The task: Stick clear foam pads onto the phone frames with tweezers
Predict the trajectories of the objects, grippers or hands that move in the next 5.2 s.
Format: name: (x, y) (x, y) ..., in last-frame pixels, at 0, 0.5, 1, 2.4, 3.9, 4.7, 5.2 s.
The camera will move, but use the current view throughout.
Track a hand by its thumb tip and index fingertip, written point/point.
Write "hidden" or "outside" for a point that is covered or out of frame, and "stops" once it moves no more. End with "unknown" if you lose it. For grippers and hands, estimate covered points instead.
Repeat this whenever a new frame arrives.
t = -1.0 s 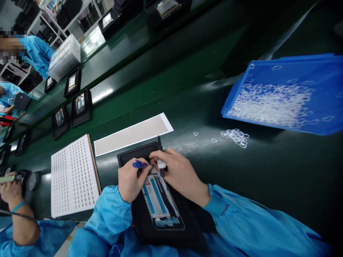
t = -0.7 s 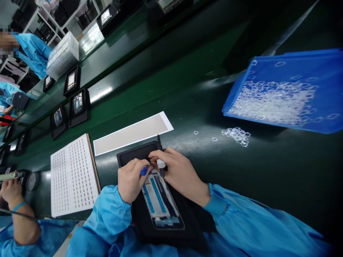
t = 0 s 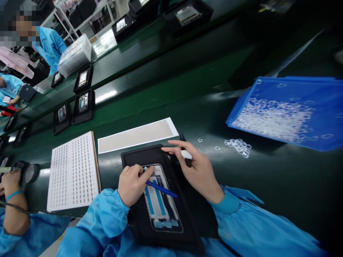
blue plastic pry tool: (160, 188) (152, 187) (175, 146) (150, 152) (159, 161) (122, 177) (115, 208)
black tweezers with white tape: (185, 152) (225, 142) (202, 119) (181, 165) (180, 169) (194, 170) (212, 168)
black tray with phone frame: (159, 199) (159, 199) (159, 199) (159, 199) (159, 199) (157, 203) (151, 193)
left hand: (143, 174)/(153, 167) (141, 168)/(149, 158) (159, 139)/(169, 133) (149, 158)/(149, 161) (151, 166)/(151, 164) (126, 178)/(127, 171) (125, 210)/(120, 183)
right hand: (173, 149)/(166, 144) (211, 136)/(204, 124) (183, 114)/(183, 119) (163, 163)/(171, 168) (163, 165)/(169, 172) (177, 163)/(176, 162) (196, 156)/(188, 142)

